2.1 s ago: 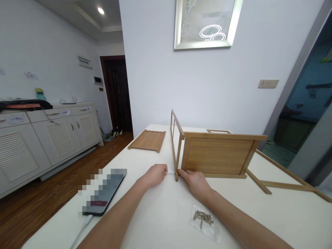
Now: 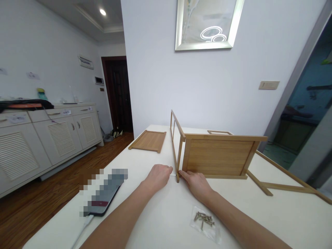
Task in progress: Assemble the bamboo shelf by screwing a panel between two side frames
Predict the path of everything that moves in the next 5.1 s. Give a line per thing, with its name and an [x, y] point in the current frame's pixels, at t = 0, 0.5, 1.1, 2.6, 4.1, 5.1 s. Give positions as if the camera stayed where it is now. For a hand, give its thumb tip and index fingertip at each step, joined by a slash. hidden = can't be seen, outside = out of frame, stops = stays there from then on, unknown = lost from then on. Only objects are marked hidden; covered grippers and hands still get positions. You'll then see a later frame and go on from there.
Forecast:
left hand: [166, 173]/[169, 176] [166, 167]/[169, 171] [168, 170]/[167, 173] [166, 180]/[167, 175] [166, 171]/[165, 176] [167, 172]/[168, 173]

